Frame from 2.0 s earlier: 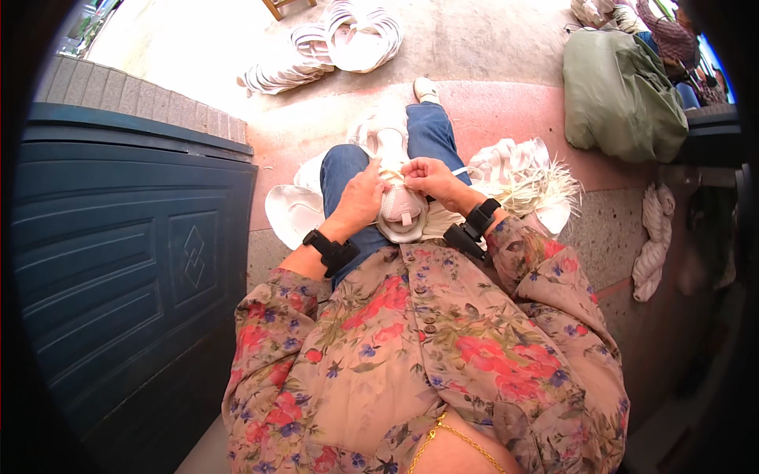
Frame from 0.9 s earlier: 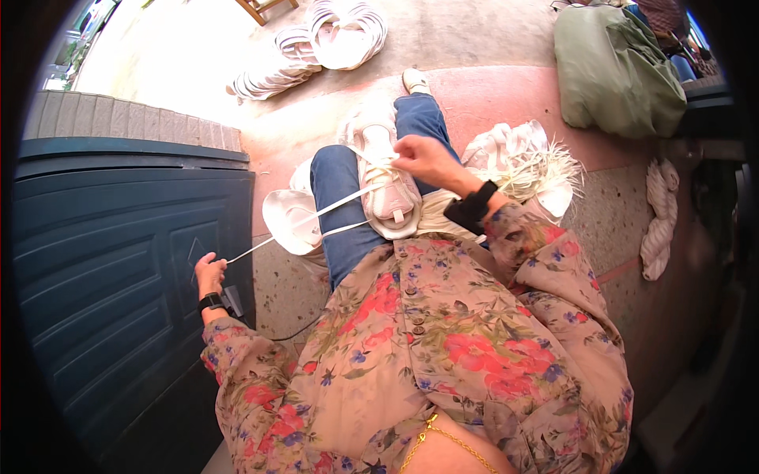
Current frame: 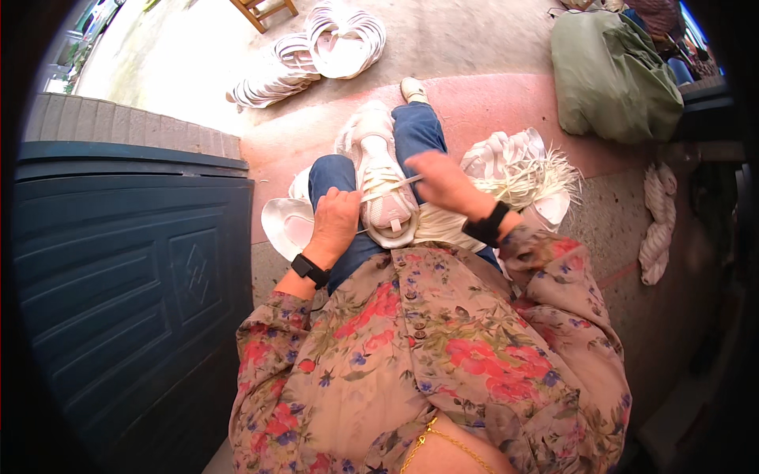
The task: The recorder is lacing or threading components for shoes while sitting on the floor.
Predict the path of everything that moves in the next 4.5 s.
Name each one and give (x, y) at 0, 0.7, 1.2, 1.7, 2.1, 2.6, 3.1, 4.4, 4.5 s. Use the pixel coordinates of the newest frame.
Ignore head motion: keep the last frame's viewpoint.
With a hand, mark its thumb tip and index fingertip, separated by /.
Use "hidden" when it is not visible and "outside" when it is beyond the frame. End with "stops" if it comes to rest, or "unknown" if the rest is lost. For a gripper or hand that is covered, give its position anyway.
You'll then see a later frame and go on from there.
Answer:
flat white shoelace: (382, 188) (376, 187) (385, 187) (389, 178) (391, 176) (391, 180) (382, 184) stops
left hand: (354, 206)/(358, 198) (368, 196)/(363, 196) (379, 198)/(373, 193) (388, 185)/(383, 182) (387, 188)/(387, 202) (391, 186)/(388, 204) (362, 194)/(358, 187) (310, 203)/(300, 197) (315, 205)/(305, 197)
right hand: (431, 175)/(420, 160) (404, 198)/(384, 187) (402, 169)/(392, 162) (401, 162)/(397, 153) (395, 183)/(385, 167) (393, 189)/(379, 178) (404, 181)/(397, 169) (463, 156)/(459, 160) (462, 163)/(460, 165)

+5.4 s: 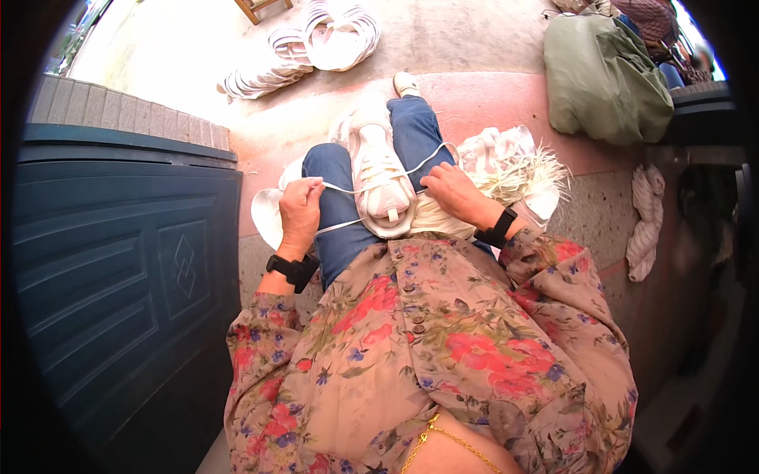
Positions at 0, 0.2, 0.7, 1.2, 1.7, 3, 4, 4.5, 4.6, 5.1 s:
flat white shoelace: (381, 179) (382, 179) (382, 178) (381, 177) (382, 178) (361, 183) (375, 166) (380, 175) stops
left hand: (321, 189)/(319, 182) (355, 198)/(354, 194) (351, 198)/(350, 198) (357, 190)/(355, 191) (369, 198)/(358, 193) (342, 179)/(345, 170) (388, 198)/(398, 193) (261, 162)/(272, 164) (308, 181)/(315, 183) (347, 201)/(347, 203)
right hand: (435, 189)/(431, 190) (434, 187)/(430, 186) (418, 179)/(416, 177) (413, 178)/(417, 178) (409, 184)/(416, 181) (378, 195)/(370, 198) (496, 80)/(467, 99) (455, 134)/(453, 137) (432, 177)/(424, 168) (421, 181)/(426, 186)

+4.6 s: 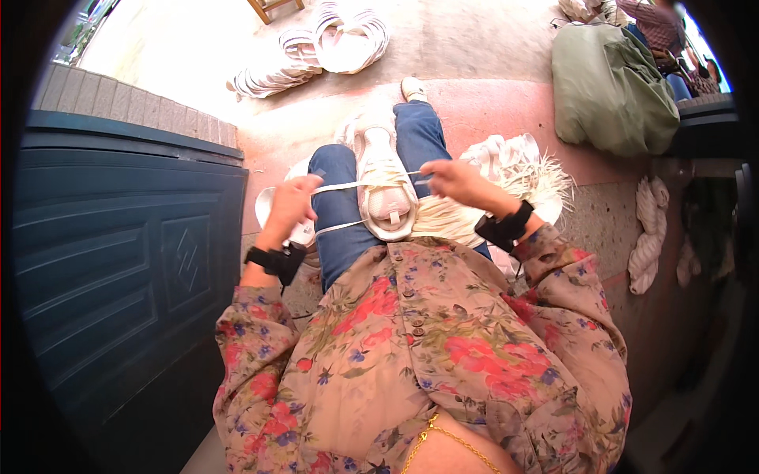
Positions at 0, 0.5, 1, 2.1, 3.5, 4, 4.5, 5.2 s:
white and pink shoe upper: (270, 211) (270, 211) (270, 211) (270, 211) (286, 218) (243, 133) (315, 156) (383, 153)
left hand: (312, 181)/(319, 184) (349, 203)/(350, 204) (355, 200)/(351, 205) (371, 205)/(371, 198) (258, 218)/(256, 226) (237, 134)/(243, 146) (305, 193)/(307, 212) (385, 208)/(387, 191)
right hand: (434, 182)/(426, 173) (424, 186)/(429, 190) (418, 191)/(422, 195) (415, 202)/(416, 202) (427, 168)/(426, 156) (262, 166)/(273, 165) (348, 129)/(341, 119) (444, 158)/(432, 165)

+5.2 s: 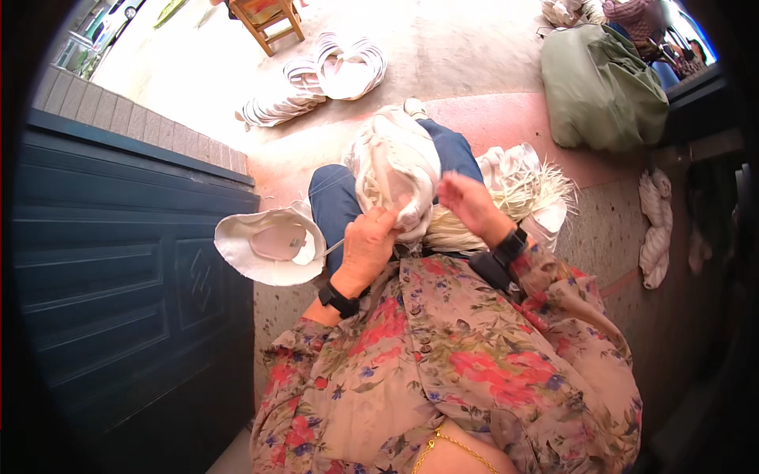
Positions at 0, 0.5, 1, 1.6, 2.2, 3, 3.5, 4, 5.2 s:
white and pink shoe upper: (394, 178) (372, 168) (367, 166) (220, 155) (246, 178) (327, 180) (379, 178) (383, 187) (390, 189)
stack of white shoe uppers: (391, 133) (379, 134) (385, 134) (308, 156) (300, 162) (339, 133) (382, 142) (377, 137) (377, 137)
left hand: (398, 231)/(399, 215) (363, 223)/(363, 203) (347, 199)/(340, 173) (212, 200)/(211, 186) (270, 212)/(262, 201) (347, 227)/(325, 197) (385, 230)/(397, 209) (396, 235)/(401, 222) (410, 217)/(409, 217)
right hand: (451, 178)/(440, 185) (404, 191)/(391, 196) (405, 185)/(397, 187) (268, 88)/(268, 101) (258, 114)/(260, 127) (389, 152)/(373, 148) (417, 193)/(403, 193) (405, 205)/(412, 185) (453, 220)/(452, 218)

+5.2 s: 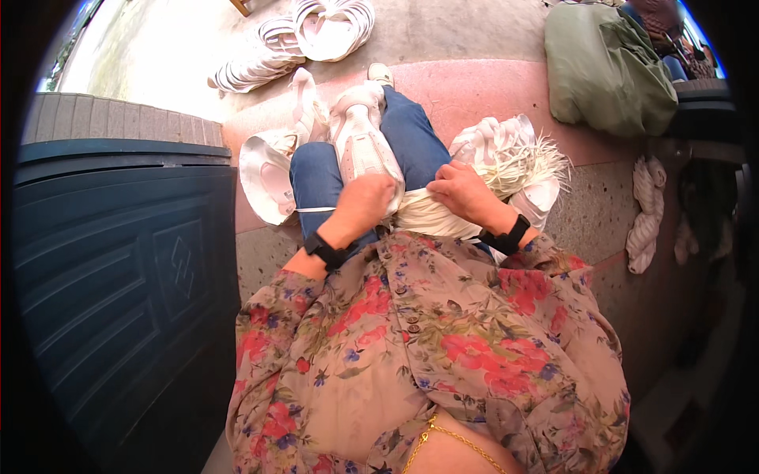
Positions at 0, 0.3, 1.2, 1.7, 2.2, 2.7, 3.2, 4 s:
white and pink shoe upper: (368, 160) (370, 166) (369, 164) (369, 164) (373, 168) stops
flat white shoelace: (413, 194) (414, 196) (390, 187) (364, 151) (382, 143) (368, 139) (358, 137) (354, 138)
left hand: (389, 189)/(389, 189) (403, 207)/(396, 210) (376, 188)/(380, 192) (344, 155)/(342, 148) (351, 142)/(352, 137) (353, 146)/(349, 144) (346, 137)/(343, 135) (342, 141)/(340, 138)
right hand: (436, 194)/(435, 192) (427, 196)/(421, 190) (415, 180)/(407, 164) (388, 152)/(389, 160) (392, 144)/(390, 147) (379, 141)/(380, 142) (375, 133)/(378, 135) (367, 129)/(373, 132)

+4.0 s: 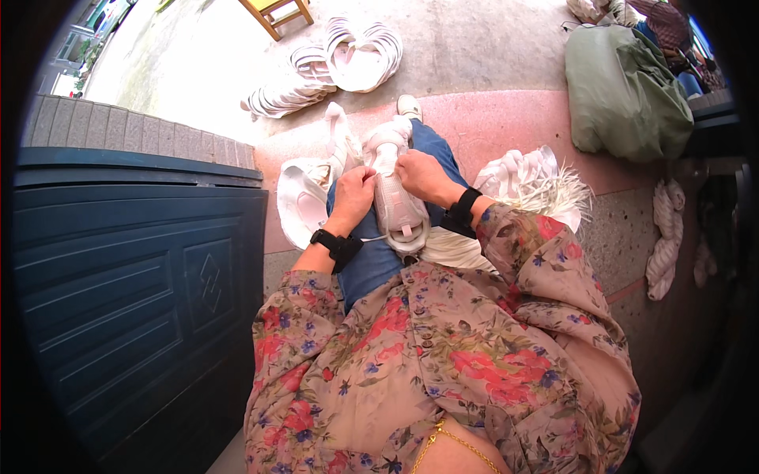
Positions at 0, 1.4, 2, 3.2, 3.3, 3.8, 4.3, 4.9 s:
flat white shoelace: (385, 173) (396, 173) (397, 172) (418, 156) (418, 157) (408, 161) (402, 166) (395, 173)
left hand: (375, 176)/(373, 173) (393, 177)/(385, 176) (392, 176)/(387, 175) (396, 183)/(395, 174) (397, 182)/(394, 175) (395, 174)/(396, 172) (393, 159)/(389, 156) (392, 177)/(384, 174)
right hand: (398, 166)/(403, 168) (406, 171)/(407, 172) (407, 174)/(409, 174) (422, 152)/(419, 160) (423, 154)/(419, 162) (412, 159)/(410, 166) (414, 167)/(415, 170) (409, 175)/(408, 173)

